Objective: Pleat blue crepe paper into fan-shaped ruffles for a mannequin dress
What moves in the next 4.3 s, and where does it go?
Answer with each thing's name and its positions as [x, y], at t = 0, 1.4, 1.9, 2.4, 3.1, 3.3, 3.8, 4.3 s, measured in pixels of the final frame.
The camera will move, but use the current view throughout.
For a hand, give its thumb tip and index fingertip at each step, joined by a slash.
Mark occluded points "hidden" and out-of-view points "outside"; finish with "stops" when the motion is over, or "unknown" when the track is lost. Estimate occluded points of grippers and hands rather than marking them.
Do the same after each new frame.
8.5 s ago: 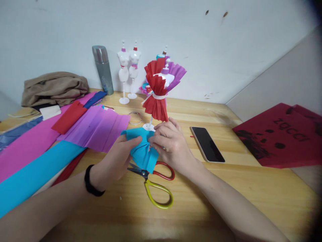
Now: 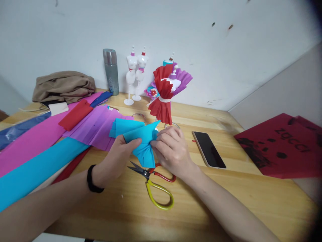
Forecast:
right hand: [155, 142]/[152, 147] [151, 144]/[151, 151] [151, 143]/[151, 150] [155, 139]/[155, 144] [148, 145]/[150, 148] [148, 144]/[151, 148] [152, 138]/[152, 139] [150, 139]/[158, 145]

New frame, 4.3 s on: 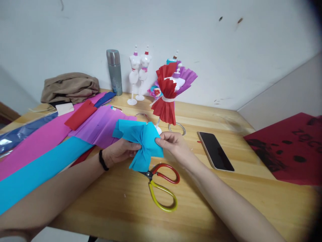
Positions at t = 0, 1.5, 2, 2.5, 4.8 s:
pleated blue crepe paper: [144, 145] [140, 134] [140, 134] [140, 135] [147, 158]
left hand: [142, 146]/[146, 142] [138, 134]/[146, 133] stops
right hand: [153, 139]/[161, 146] [145, 146]/[145, 152] [146, 148]/[146, 153] [143, 152]/[148, 155] [158, 154]/[152, 128]

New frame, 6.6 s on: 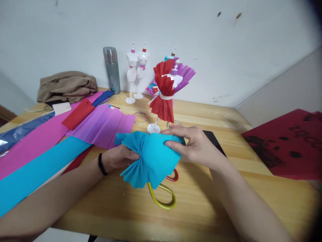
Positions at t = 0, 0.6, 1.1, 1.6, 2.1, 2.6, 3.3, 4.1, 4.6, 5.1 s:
pleated blue crepe paper: [150, 158] [145, 148] [143, 144] [144, 144] [145, 146] [153, 157] [155, 162] [150, 155] [148, 156] [156, 154]
left hand: [142, 155]/[153, 145] [143, 148]/[148, 147] [147, 146]/[148, 141] [148, 147]/[145, 151] [148, 147]/[147, 147] [156, 160]/[152, 161] [158, 166]/[150, 171] [151, 159]/[147, 158] [145, 155]/[156, 144] [150, 153]/[157, 145]
right hand: [165, 143]/[159, 136] [153, 149]/[148, 152] [149, 149]/[146, 152] [149, 148]/[146, 151] [150, 148]/[150, 152] [153, 150]/[147, 135] [155, 152]/[153, 152] [156, 140]/[159, 145] [168, 159]/[162, 153] [172, 140]/[174, 143]

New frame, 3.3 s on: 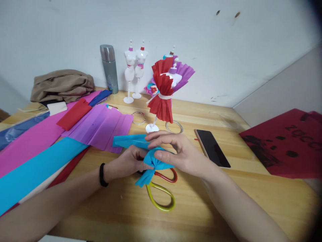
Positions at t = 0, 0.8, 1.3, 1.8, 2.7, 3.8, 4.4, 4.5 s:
pleated blue crepe paper: [153, 164] [148, 156] [146, 158] [155, 155] [137, 142] [140, 140] [138, 142] [137, 143]
left hand: [156, 167]/[149, 173] [150, 160]/[145, 159] [143, 158]/[154, 145] [148, 154]/[155, 146] [134, 140]/[140, 140] [134, 139]/[135, 141] [136, 141]/[136, 143] [137, 142]/[136, 143]
right hand: [153, 154]/[151, 154] [154, 141]/[157, 146] [167, 161]/[161, 154] [170, 141]/[172, 143] [160, 140]/[162, 146] [154, 135]/[159, 144] [156, 135]/[156, 133] [153, 137]/[155, 142]

